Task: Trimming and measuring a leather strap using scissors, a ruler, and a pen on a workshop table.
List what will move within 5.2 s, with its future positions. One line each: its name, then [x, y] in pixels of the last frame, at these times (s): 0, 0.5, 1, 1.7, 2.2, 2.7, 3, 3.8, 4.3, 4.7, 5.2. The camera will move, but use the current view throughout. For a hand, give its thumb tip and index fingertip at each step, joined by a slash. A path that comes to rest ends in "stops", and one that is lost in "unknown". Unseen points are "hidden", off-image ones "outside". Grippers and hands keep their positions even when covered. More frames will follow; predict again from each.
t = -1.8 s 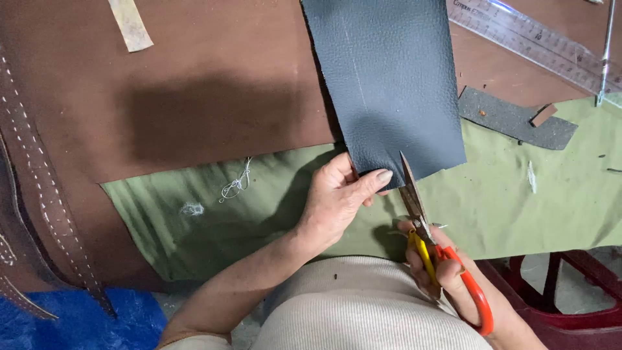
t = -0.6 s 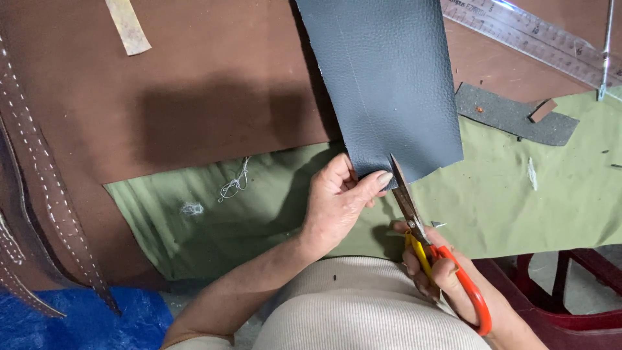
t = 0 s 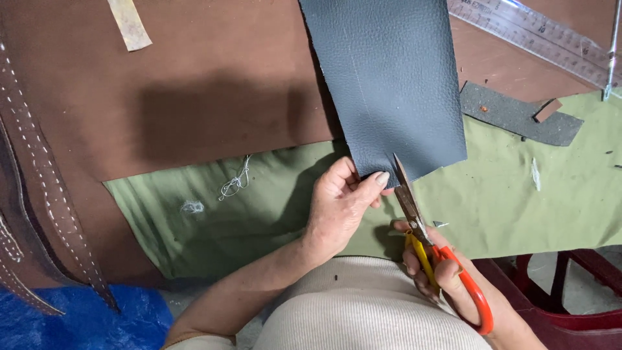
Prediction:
scissors with orange and yellow handles: [424, 238] [422, 237] [421, 237] [419, 236] [422, 236] [419, 235] [418, 236] [419, 232] [418, 233] [418, 231] [416, 226]
dark grey leather sheet: [390, 83] [390, 82] [389, 82] [387, 78] [388, 76] [387, 78] [385, 73] [385, 71] [385, 72] [383, 68] [379, 66]
left hand: [384, 176]/[380, 171] [384, 177]/[380, 171] [382, 176]/[380, 170] [381, 175]/[379, 169] [384, 172]/[388, 180] [384, 171]/[386, 179] [383, 168]/[380, 175] [380, 160]/[351, 176] [380, 163]/[351, 177] [382, 167]/[345, 179] [383, 171]/[342, 181]
right hand: [452, 259]/[390, 227] [445, 250]/[389, 229] [424, 241]/[391, 235] [426, 255]/[394, 232] [432, 243]/[390, 234] [424, 257]/[394, 231] [418, 255]/[392, 233] [425, 247]/[392, 231] [419, 253]/[393, 233] [426, 244]/[390, 229] [428, 234]/[385, 230]

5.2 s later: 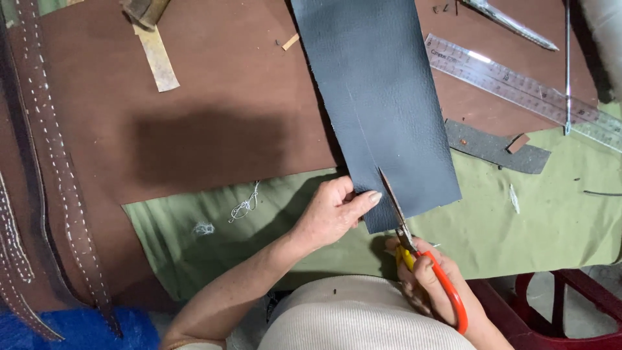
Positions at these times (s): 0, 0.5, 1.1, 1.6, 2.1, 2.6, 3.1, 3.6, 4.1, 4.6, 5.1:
dark grey leather sheet: [372, 106] [377, 112] [380, 119] [380, 119] [381, 123] [384, 132] stops
left hand: [378, 195]/[342, 204] [376, 194]/[346, 206] [373, 183]/[344, 195] [371, 183]/[355, 196] [375, 191]/[350, 203] [373, 182]/[343, 198] [374, 184]/[357, 200] [375, 189]/[352, 204] [370, 176]/[336, 188] [370, 179]/[343, 196] [372, 185]/[342, 198]
right hand: [420, 251]/[383, 250] [406, 260]/[384, 253] [416, 247]/[382, 249] [407, 262]/[383, 248] [409, 262]/[383, 249] [418, 253]/[386, 252] [407, 266]/[384, 253] [406, 260]/[386, 252] [417, 252]/[384, 251] [405, 262]/[382, 250] [407, 254]/[381, 247]

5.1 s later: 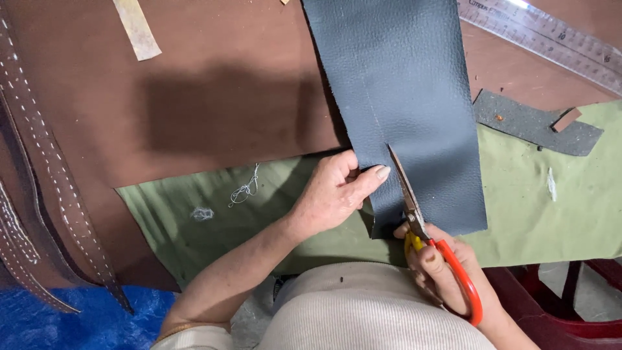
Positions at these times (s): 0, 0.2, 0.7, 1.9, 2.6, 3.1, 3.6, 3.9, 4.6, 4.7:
left hand: [386, 170]/[351, 185] [388, 170]/[351, 184] [387, 164]/[362, 185] [386, 156]/[369, 174] [383, 162]/[361, 183] [388, 169]/[364, 187] [381, 152]/[364, 172] [383, 153]/[359, 176] [381, 157]/[354, 178] [379, 157]/[353, 178]
right hand: [423, 248]/[393, 236] [420, 252]/[394, 237] [434, 243]/[396, 238] [426, 253]/[396, 239] [424, 253]/[394, 238] [420, 248]/[412, 260] [435, 258]/[412, 257] [431, 254]/[402, 252] [421, 254]/[399, 246] [416, 252]/[415, 264]

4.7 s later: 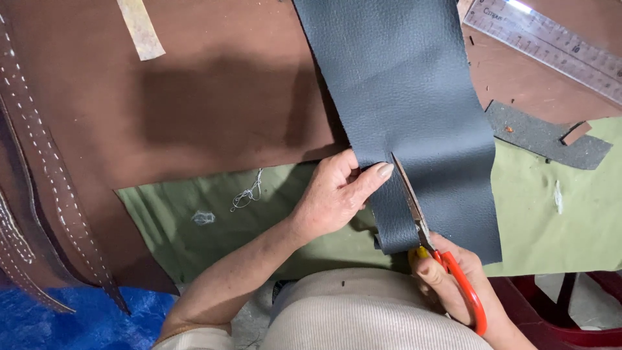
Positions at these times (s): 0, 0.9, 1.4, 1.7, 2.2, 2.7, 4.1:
left hand: [389, 167]/[361, 187] [390, 163]/[371, 179] [388, 167]/[369, 185] [385, 163]/[371, 177] [383, 161]/[373, 169] [383, 162]/[381, 156] [374, 152]/[369, 157]
right hand: [421, 263]/[420, 273] [429, 265]/[417, 272] [431, 261]/[403, 248] [422, 262]/[404, 255] [431, 250]/[410, 260] [422, 264]/[413, 263] [423, 256]/[405, 252]

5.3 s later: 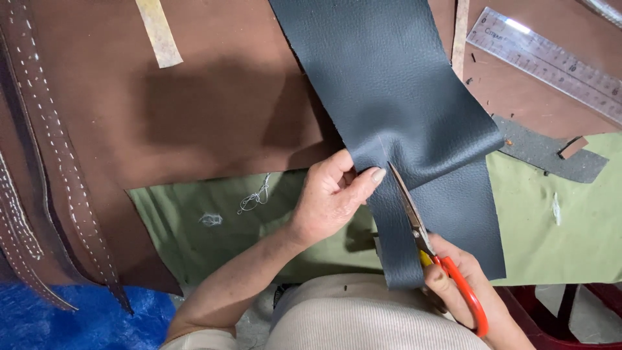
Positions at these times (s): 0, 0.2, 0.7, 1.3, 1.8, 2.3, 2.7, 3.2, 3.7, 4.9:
dark grey leather sheet: [408, 141] [406, 141] [406, 141] [407, 141] [406, 141] [403, 142] [403, 144] [402, 144] [400, 146] [398, 148]
left hand: [380, 173]/[360, 184] [382, 175]/[368, 186] [386, 181]/[381, 183] [381, 164]/[375, 172] [381, 168]/[378, 167] [378, 169]/[376, 171] [381, 174]/[379, 174] [380, 176]/[373, 176] [371, 166]/[358, 179] [369, 167]/[348, 182]
right hand: [423, 258]/[414, 264] [423, 259]/[418, 268] [434, 253]/[405, 252] [428, 251]/[400, 239] [411, 261]/[418, 275] [432, 257]/[405, 261] [434, 261]/[398, 240] [413, 258]/[410, 266] [426, 254]/[401, 251] [420, 265]/[403, 259]

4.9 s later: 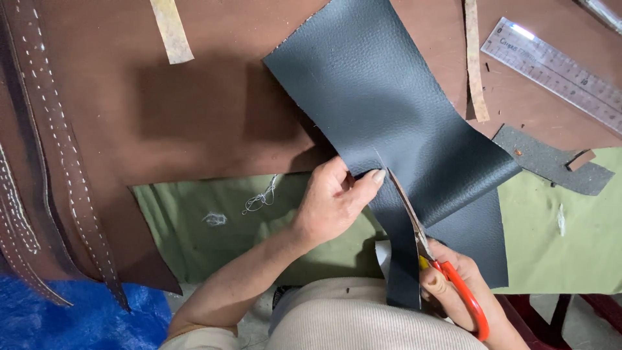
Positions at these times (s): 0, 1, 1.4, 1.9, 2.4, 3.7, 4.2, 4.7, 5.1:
scissors with orange and yellow handles: [426, 253] [422, 253] [424, 253] [425, 249] [423, 248] [418, 241] stops
left hand: [380, 173]/[359, 187] [376, 170]/[341, 186] [377, 173]/[341, 187] [381, 185]/[348, 196] [364, 155]/[333, 177] [375, 176]/[347, 189] [373, 176]/[345, 188] [378, 179]/[356, 185] [361, 164]/[337, 184]
right hand: [425, 272]/[407, 265] [429, 269]/[413, 271] [422, 272]/[423, 279] [428, 253]/[409, 267] [437, 269]/[421, 272] [422, 252]/[406, 262] [410, 268]/[420, 271] [432, 261]/[405, 260] [428, 269]/[436, 281]

